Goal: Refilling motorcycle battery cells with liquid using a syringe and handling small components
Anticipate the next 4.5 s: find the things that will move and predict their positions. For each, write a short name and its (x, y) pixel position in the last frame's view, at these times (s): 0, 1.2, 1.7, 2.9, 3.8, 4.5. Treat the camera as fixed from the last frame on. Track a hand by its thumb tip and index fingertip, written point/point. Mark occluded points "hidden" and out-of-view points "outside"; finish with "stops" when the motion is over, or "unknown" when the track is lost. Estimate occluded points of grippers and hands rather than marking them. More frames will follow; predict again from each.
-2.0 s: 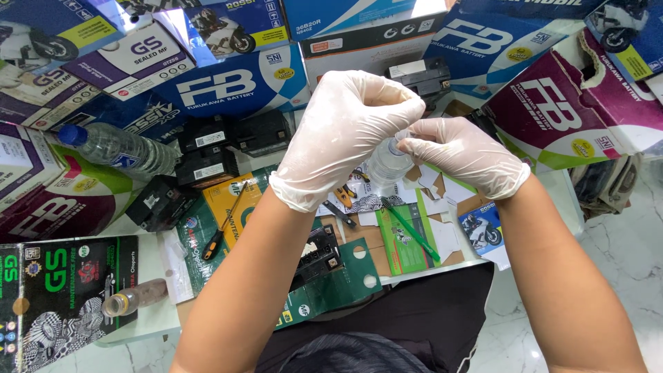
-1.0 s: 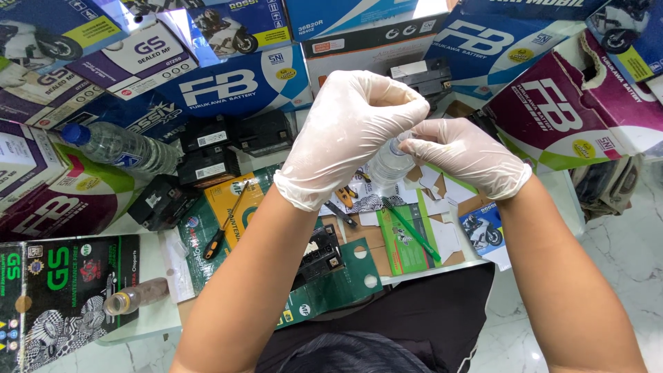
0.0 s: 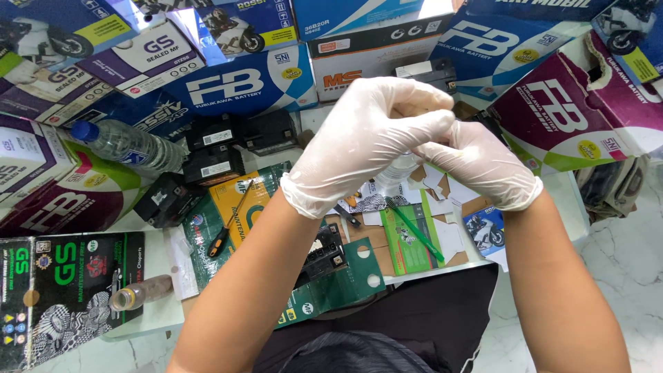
clear plastic syringe: hidden (336, 299) (318, 294) (377, 317) (390, 297) (380, 277)
left hand: (449, 123)/(456, 114) (318, 240)/(337, 232) (301, 244)/(324, 238) (322, 280)/(299, 231) stops
right hand: (413, 144)/(412, 164) (335, 291)/(319, 281) outside/(313, 274) outside/(377, 316) (445, 335)/(376, 278) (429, 292)/(364, 254)

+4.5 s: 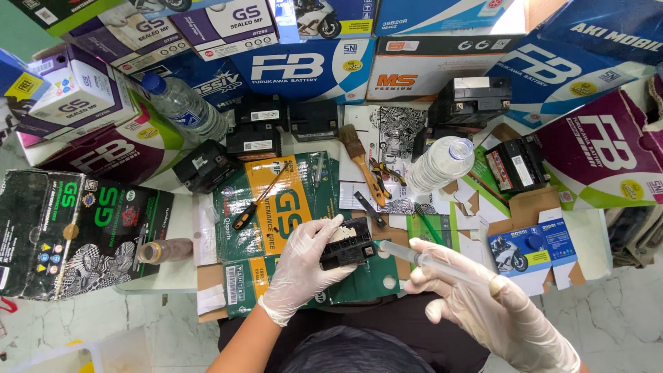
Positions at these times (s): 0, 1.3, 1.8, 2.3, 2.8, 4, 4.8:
right hand: (499, 281)/(412, 244) (477, 293)/(404, 247) (476, 290)/(402, 245) (478, 291)/(403, 245) (477, 289)/(402, 244) (480, 282)/(406, 245) (476, 277)/(406, 243)

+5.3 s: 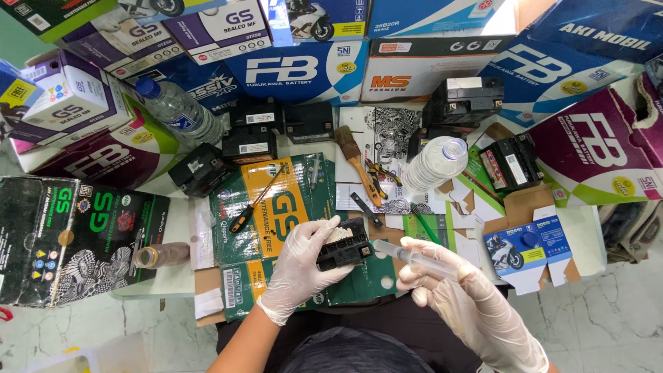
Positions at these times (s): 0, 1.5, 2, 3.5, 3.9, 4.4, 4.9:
clear plastic syringe: (418, 260) (415, 260) (413, 260) (407, 263) stops
right hand: (469, 270)/(402, 242) (460, 269)/(401, 242) (458, 268)/(402, 244) (444, 277)/(392, 245) (444, 277)/(391, 245) (437, 283)/(391, 249) (444, 283)/(391, 247)

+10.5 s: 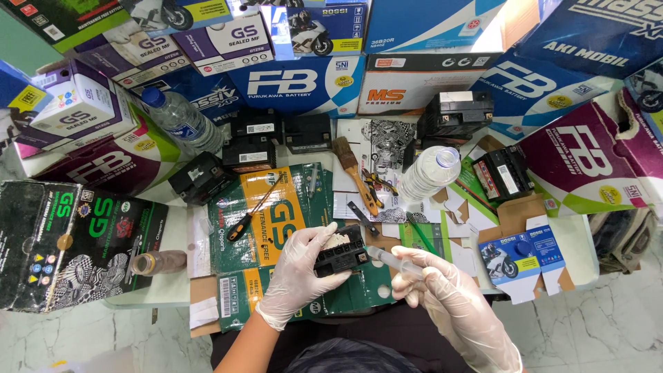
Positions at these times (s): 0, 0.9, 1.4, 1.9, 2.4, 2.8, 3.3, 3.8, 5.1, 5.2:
clear plastic syringe: (398, 263) (396, 255) (378, 232) (377, 224) (375, 223) (371, 220) (369, 218) (366, 222) (358, 222) (358, 222)
right hand: (430, 270)/(394, 252) (393, 276)/(382, 239) (391, 231)/(389, 201) (410, 195)/(394, 184) (406, 183)/(384, 184) (387, 172)/(372, 178) (382, 165)/(369, 167) (378, 171)/(363, 175) (353, 176)/(340, 177) (352, 175)/(338, 178)

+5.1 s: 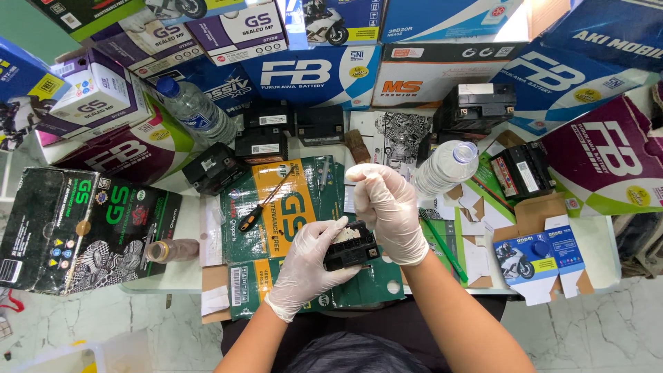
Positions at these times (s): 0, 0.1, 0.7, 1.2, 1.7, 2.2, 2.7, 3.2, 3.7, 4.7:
clear plastic syringe: (370, 219) (370, 219) (373, 221) (377, 226) (375, 226) (401, 216) (427, 205) (455, 195) (451, 231) (415, 240)
left hand: (357, 271)/(347, 217) (357, 271)/(347, 217) (357, 271)/(345, 216) (356, 271)/(346, 216) (358, 271)/(346, 217) (357, 271)/(345, 217) (357, 272)/(345, 217) (352, 277)/(326, 212) (346, 271)/(310, 213) (349, 277)/(323, 219)
right hand: (365, 172)/(352, 172) (365, 171)/(350, 173) (370, 171)/(356, 175) (380, 165)/(366, 172) (380, 172)/(368, 181) (373, 178)/(361, 184) (381, 182)/(360, 191) (471, 186)/(487, 167) (493, 233)/(493, 238) (426, 244)/(421, 245)

